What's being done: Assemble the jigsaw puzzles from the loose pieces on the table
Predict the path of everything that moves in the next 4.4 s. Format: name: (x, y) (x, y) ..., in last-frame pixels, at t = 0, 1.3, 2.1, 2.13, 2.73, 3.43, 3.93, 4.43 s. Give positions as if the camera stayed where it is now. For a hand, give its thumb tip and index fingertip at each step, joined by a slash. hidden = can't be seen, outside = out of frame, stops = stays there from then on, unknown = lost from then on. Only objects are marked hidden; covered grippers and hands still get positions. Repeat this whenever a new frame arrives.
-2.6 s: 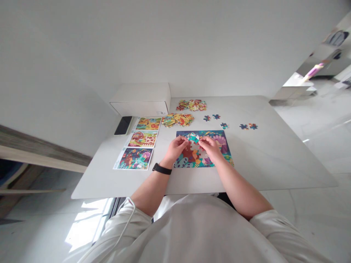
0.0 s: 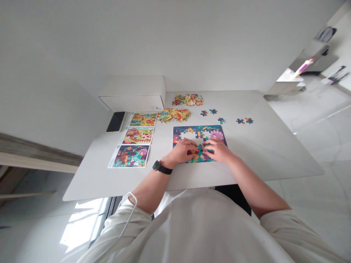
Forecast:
orange and blue puzzle piece: (249, 121) (249, 121) (249, 121) (249, 121) (249, 120) (216, 120) (194, 137) (191, 135)
left hand: (196, 155)/(199, 154) (195, 149)/(197, 147) (186, 139)/(188, 137) (186, 139)/(187, 137) (183, 137)/(184, 134) (182, 134)/(181, 131) (190, 139)/(188, 136) (189, 137)/(184, 134)
right hand: (205, 152)/(201, 151) (208, 147)/(204, 147) (249, 131)/(248, 131) (249, 130)/(250, 128) (248, 124)/(252, 121) (217, 122)/(220, 118) (198, 136)/(199, 131) (200, 132)/(200, 130)

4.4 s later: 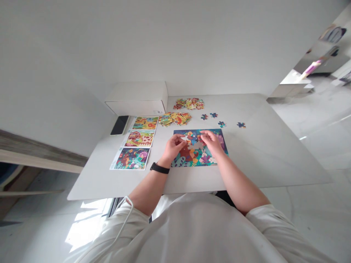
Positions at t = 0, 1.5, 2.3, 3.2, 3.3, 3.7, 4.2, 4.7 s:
orange and blue puzzle piece: (189, 139) (191, 145) (193, 145) (192, 145) (192, 145) (192, 145) (192, 145) hidden
dark blue puzzle piece: (241, 125) (241, 125) (241, 125) (241, 125) (241, 125) (241, 125) (212, 121) (189, 140)
left hand: (188, 141)/(184, 138) (187, 148)/(190, 144) (189, 148)/(192, 149) (177, 136)/(180, 135) (177, 135)/(179, 134) (177, 134)/(179, 133) (180, 135)/(181, 135) (187, 139)/(184, 141)
right hand: (200, 136)/(200, 134) (197, 148)/(192, 147) (196, 148)/(192, 149) (244, 124)/(242, 120) (243, 127)/(242, 124) (242, 128)/(244, 126) (214, 123)/(217, 123) (193, 140)/(195, 140)

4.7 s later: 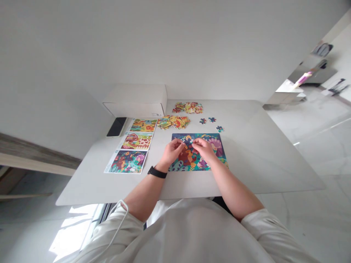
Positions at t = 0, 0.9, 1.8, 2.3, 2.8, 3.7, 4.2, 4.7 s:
left hand: (186, 143)/(183, 145) (186, 143)/(183, 144) (184, 143)/(182, 140) (183, 146)/(183, 138) (186, 144)/(190, 140) (186, 146)/(190, 144) stops
right hand: (191, 144)/(193, 144) (190, 145)/(193, 146) (192, 147)/(188, 139) (195, 145)/(193, 137) (198, 145)/(196, 144) (195, 147)/(190, 145) stops

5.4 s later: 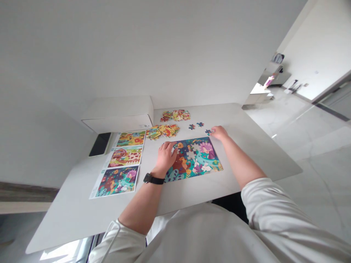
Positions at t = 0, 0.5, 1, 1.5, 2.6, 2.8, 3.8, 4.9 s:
teal and navy puzzle piece: (208, 132) (210, 129) (192, 141) (187, 146) (181, 143) (184, 144) (196, 140) (196, 147)
left hand: (176, 148)/(177, 144) (176, 149)/(176, 142) (179, 143)/(175, 136) (184, 145)/(180, 147) (178, 144)/(176, 149) (180, 145)/(177, 149) (194, 145)/(195, 139) (193, 151)/(194, 147)
right hand: (210, 134)/(210, 131) (208, 131)/(213, 131) (194, 143)/(196, 143) (190, 146)/(190, 148) (210, 134)/(210, 136) (195, 143)/(196, 142) (201, 139)/(203, 141) (202, 147)/(198, 147)

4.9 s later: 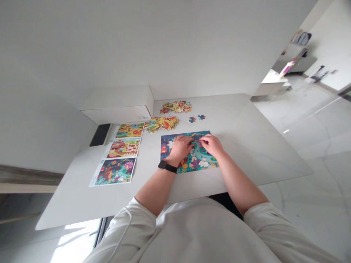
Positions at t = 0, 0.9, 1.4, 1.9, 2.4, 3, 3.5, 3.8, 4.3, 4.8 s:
teal and navy puzzle piece: (196, 141) (196, 141) (195, 141) (196, 143) (188, 141) (188, 141) (188, 141) (188, 141) hidden hidden
blue puzzle piece with teal tabs: (201, 117) (201, 117) (201, 117) (201, 117) (201, 117) (201, 117) (202, 117) (204, 119) (200, 129) (187, 140)
left hand: (192, 145)/(194, 141) (191, 146)/(195, 145) (191, 147)/(195, 145) (193, 147)/(196, 142) (174, 138)/(178, 134) (155, 134)/(157, 135) unknown
right hand: (202, 141)/(198, 142) (200, 144)/(197, 144) (200, 144)/(196, 142) (199, 144)/(196, 143) (199, 142)/(196, 141) (202, 135)/(200, 133) (202, 120)/(202, 116) (202, 121)/(207, 118) (202, 129)/(206, 128) (192, 138)/(194, 138)

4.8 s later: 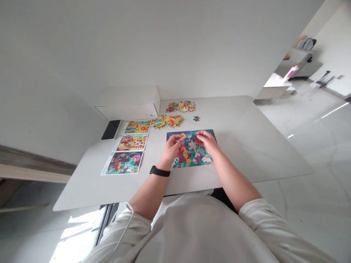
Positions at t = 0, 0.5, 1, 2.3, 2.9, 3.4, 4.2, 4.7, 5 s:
blue puzzle piece with teal tabs: (191, 137) (189, 139) (184, 138) (171, 132) (169, 132) (177, 134) (190, 132) (192, 138) (190, 142)
left hand: (184, 139)/(181, 139) (186, 141)/(183, 142) (182, 139)/(178, 140) (169, 134)/(165, 135) (167, 134)/(164, 135) (173, 135)/(170, 136) (166, 134)/(164, 133) (170, 135)/(169, 135) (173, 136)/(172, 136)
right hand: (196, 135)/(198, 135) (193, 138)/(193, 138) (201, 132)/(200, 132) (198, 134)/(197, 134) (189, 131)/(188, 131) (185, 138)/(184, 134) (193, 131)/(192, 129) (194, 135)/(193, 133) (192, 141)/(191, 142)

